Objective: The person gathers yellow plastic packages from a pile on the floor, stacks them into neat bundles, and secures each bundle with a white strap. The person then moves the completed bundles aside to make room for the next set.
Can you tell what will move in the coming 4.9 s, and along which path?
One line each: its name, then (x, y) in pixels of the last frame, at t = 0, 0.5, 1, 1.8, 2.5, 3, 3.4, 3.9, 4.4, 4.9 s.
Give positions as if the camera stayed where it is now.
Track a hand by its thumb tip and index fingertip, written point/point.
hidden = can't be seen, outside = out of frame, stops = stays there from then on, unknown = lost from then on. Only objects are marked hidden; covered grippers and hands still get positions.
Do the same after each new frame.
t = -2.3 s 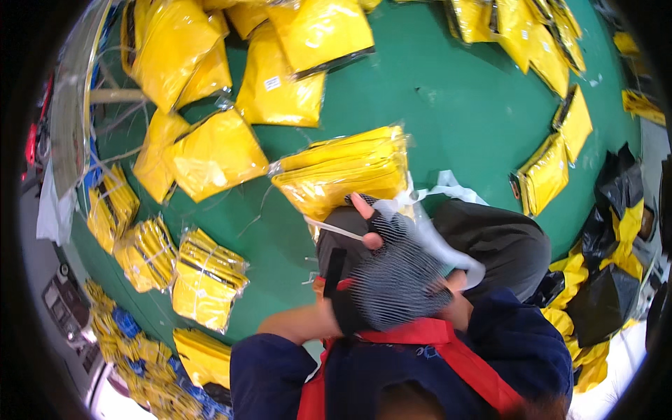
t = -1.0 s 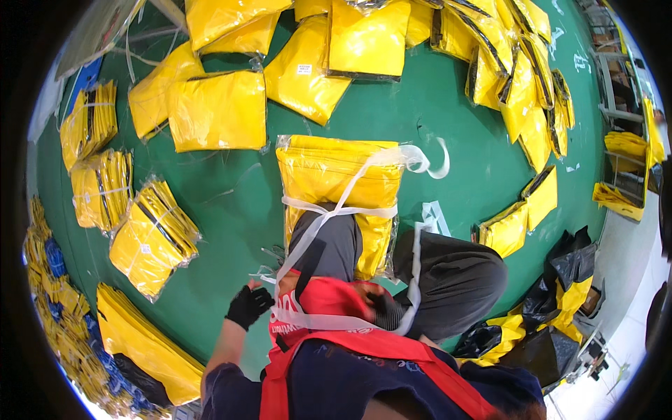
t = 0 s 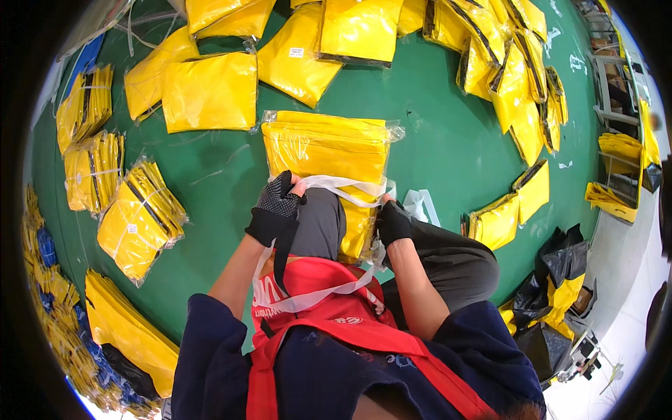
bundle of yellow plastic packages: (328, 168) (328, 168) (328, 168) (341, 192) (333, 188) (332, 190) (317, 177) (326, 199) (310, 161) (310, 161)
long white strap: (336, 186) (346, 185) (312, 206) (361, 211) (327, 204) (355, 180) (336, 172) (350, 185) (304, 253) (285, 229)
left hand: (302, 186)/(299, 192) (315, 179)/(313, 186) (295, 230)/(296, 232) (326, 267)/(324, 267) (316, 240)/(313, 242) (287, 224)/(282, 222) (254, 233)/(248, 227) (284, 265)/(283, 255) (279, 264)/(282, 257) (249, 237)/(254, 235)
right hand: (392, 191)/(382, 195) (392, 182)/(370, 183) (388, 146)/(379, 133) (354, 124)/(359, 127) (330, 130)/(332, 130) (337, 117)/(341, 121) (362, 99)/(361, 109) (399, 172)/(407, 170) (388, 172)/(395, 170) (370, 141)/(379, 154)

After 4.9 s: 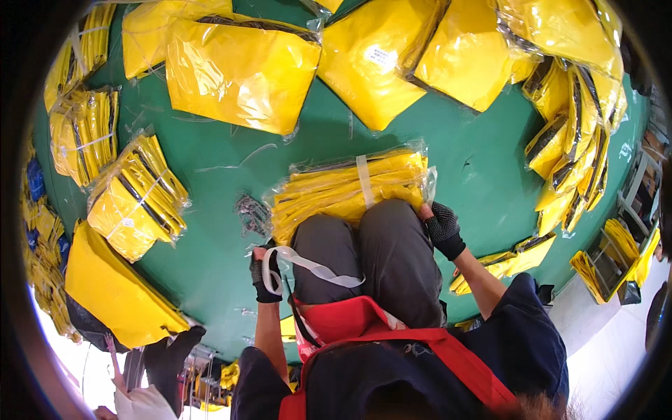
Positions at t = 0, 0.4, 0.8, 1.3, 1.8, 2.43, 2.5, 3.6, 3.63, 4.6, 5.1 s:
long white strap: (310, 267) (317, 292) (313, 258) (349, 214) (352, 200) (361, 189) (361, 187) (332, 253) (331, 252) (291, 284) (306, 263)
left hand: (265, 252)/(270, 249) (261, 256)/(273, 264) (270, 292)/(278, 294) (355, 200)/(356, 200) (353, 191)/(340, 203) (351, 178)/(347, 176) (352, 177)/(348, 173) (298, 234)/(294, 236) (298, 234)/(293, 235) (296, 305)/(293, 299) (332, 293)/(330, 288)
right hand: (426, 204)/(428, 215) (432, 207)/(430, 219) (447, 231)/(445, 245) (336, 190)/(340, 179) (375, 168)/(377, 163) (368, 180)/(374, 175) (368, 180)/(373, 175) (367, 221)/(369, 222) (367, 228)/(370, 228) (280, 250)/(287, 243) (282, 231)/(289, 226)

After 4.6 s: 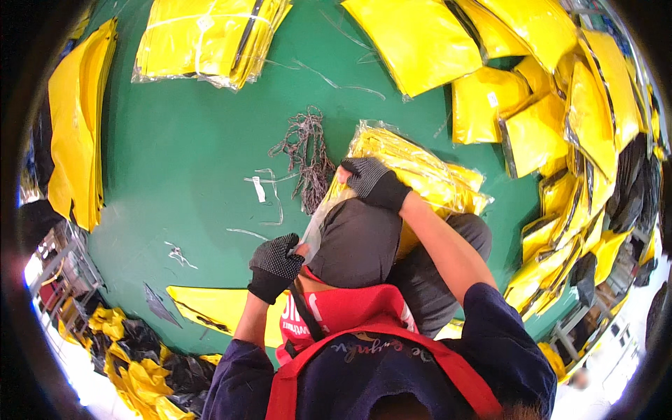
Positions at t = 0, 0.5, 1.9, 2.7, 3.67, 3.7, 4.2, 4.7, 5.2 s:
long white strap: (318, 220) (365, 200) (384, 187) (394, 207) (402, 202) (401, 199) (432, 173) (427, 187) (388, 166)
left hand: (308, 250)/(301, 244) (416, 224)/(406, 224) (352, 211)/(356, 212) (382, 183)/(384, 192) (354, 201)/(348, 206) (353, 199)/(348, 205) (361, 193)/(349, 202) (366, 197)/(348, 205) (358, 192)/(355, 195)
right hand: (341, 173)/(345, 174) (335, 166)/(341, 169) (383, 178)/(380, 183) (390, 218)/(385, 204) (405, 190)/(403, 190) (404, 188)/(404, 189) (496, 135)/(485, 129) (398, 203)/(407, 205) (373, 199)/(375, 201)

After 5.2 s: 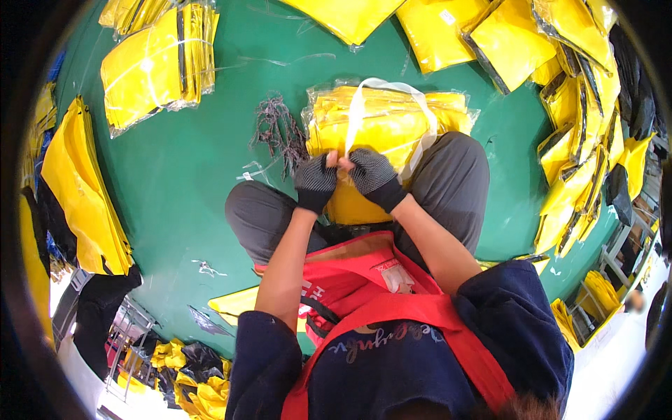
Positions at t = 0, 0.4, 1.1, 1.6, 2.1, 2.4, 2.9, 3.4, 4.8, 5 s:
long white strap: (355, 121) (358, 125) (354, 148) (351, 147) (356, 153) (355, 154) (363, 152) (358, 165) (433, 191) (433, 191)
left hand: (334, 155)/(335, 159) (365, 159)/(367, 153) (361, 171)/(359, 160) (358, 167)/(358, 163) (358, 158)/(354, 149) (359, 164)/(358, 156) (355, 159)/(351, 154) (350, 172)/(342, 178) (377, 200)/(377, 160) (372, 198)/(365, 179)
right hand: (347, 156)/(352, 159) (352, 167)/(351, 165) (363, 173)/(365, 168) (370, 174)/(364, 165) (369, 161)/(365, 152) (370, 166)/(365, 158) (372, 169)/(368, 163) (368, 173)/(362, 166) (431, 184)/(457, 138) (428, 186)/(446, 157)

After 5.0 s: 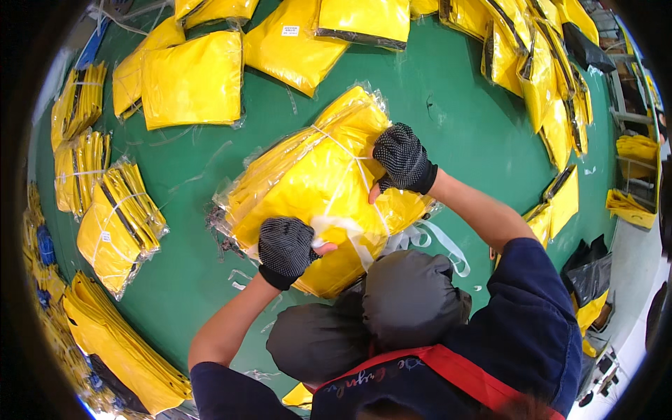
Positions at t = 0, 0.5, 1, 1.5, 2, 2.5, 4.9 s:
bundle of yellow plastic packages: (323, 191) (335, 191) (332, 183) (319, 200) (313, 202) (319, 189) (317, 195)
long white strap: (341, 226) (341, 226) (341, 226) (341, 226) (341, 226) (341, 226) (249, 264)
orange-handled scissors: hidden (494, 243) (494, 243) hidden hidden hidden (497, 224)
left hand: (327, 250)/(307, 237) (371, 192)/(357, 172) (401, 187)/(384, 184) (293, 243)/(259, 206) (317, 261)/(298, 257) (290, 217)/(269, 183) (240, 281)/(226, 274)
right hand: (375, 200)/(372, 157) (416, 206)/(417, 180) (399, 199)/(403, 174) (398, 215)/(403, 175) (364, 238)/(353, 204) (299, 250)/(280, 192) (496, 218)/(498, 208)

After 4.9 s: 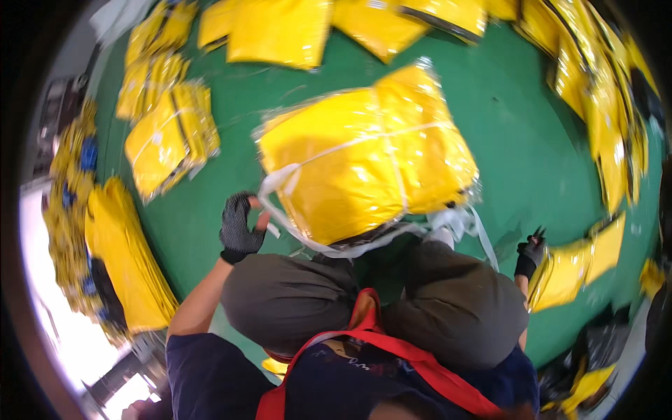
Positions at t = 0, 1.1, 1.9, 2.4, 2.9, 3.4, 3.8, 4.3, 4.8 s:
bundle of yellow plastic packages: (365, 157) (365, 157) (362, 165) (221, 201) (232, 225) stops
long white strap: (281, 199) (311, 211) (316, 188) (406, 226) (406, 226) (466, 133) (418, 136) (456, 153) (333, 93)
orange-handled scissors: (537, 238) (277, 250) (466, 93) (475, 148) (477, 192) (614, 175) (505, 150) hidden hidden
left hand: (267, 215)/(256, 204) (268, 240)/(278, 249) (278, 205)/(281, 189) (187, 235)/(192, 228) (296, 235)/(289, 211) (336, 113)/(330, 116) (288, 103)/(278, 69) (404, 127)/(398, 119) outside
right hand: (537, 234)/(541, 225) (283, 233)/(298, 252) (465, 92)/(464, 102) (223, 147)/(226, 155) (463, 202)/(476, 191) (601, 164)/(602, 162) (490, 168)/(499, 140) unknown

